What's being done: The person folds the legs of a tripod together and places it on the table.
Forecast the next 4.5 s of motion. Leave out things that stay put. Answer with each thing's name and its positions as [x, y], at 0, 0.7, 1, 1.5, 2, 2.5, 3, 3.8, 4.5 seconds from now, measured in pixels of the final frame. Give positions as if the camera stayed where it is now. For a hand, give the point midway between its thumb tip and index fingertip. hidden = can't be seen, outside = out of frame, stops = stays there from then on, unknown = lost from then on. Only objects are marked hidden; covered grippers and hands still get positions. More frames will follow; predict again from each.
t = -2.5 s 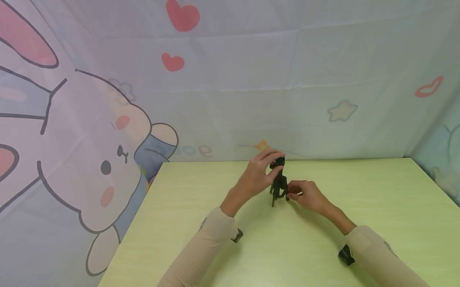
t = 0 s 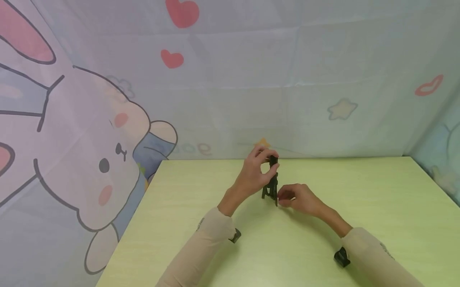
left hand: [274, 161] [272, 159] [273, 160] [273, 160] [277, 159] [274, 160] [275, 161] [275, 161] [255, 165]
right hand: [274, 197] [278, 190] [278, 192] [278, 192] [277, 193] [277, 193] [278, 190] [269, 193] [278, 184]

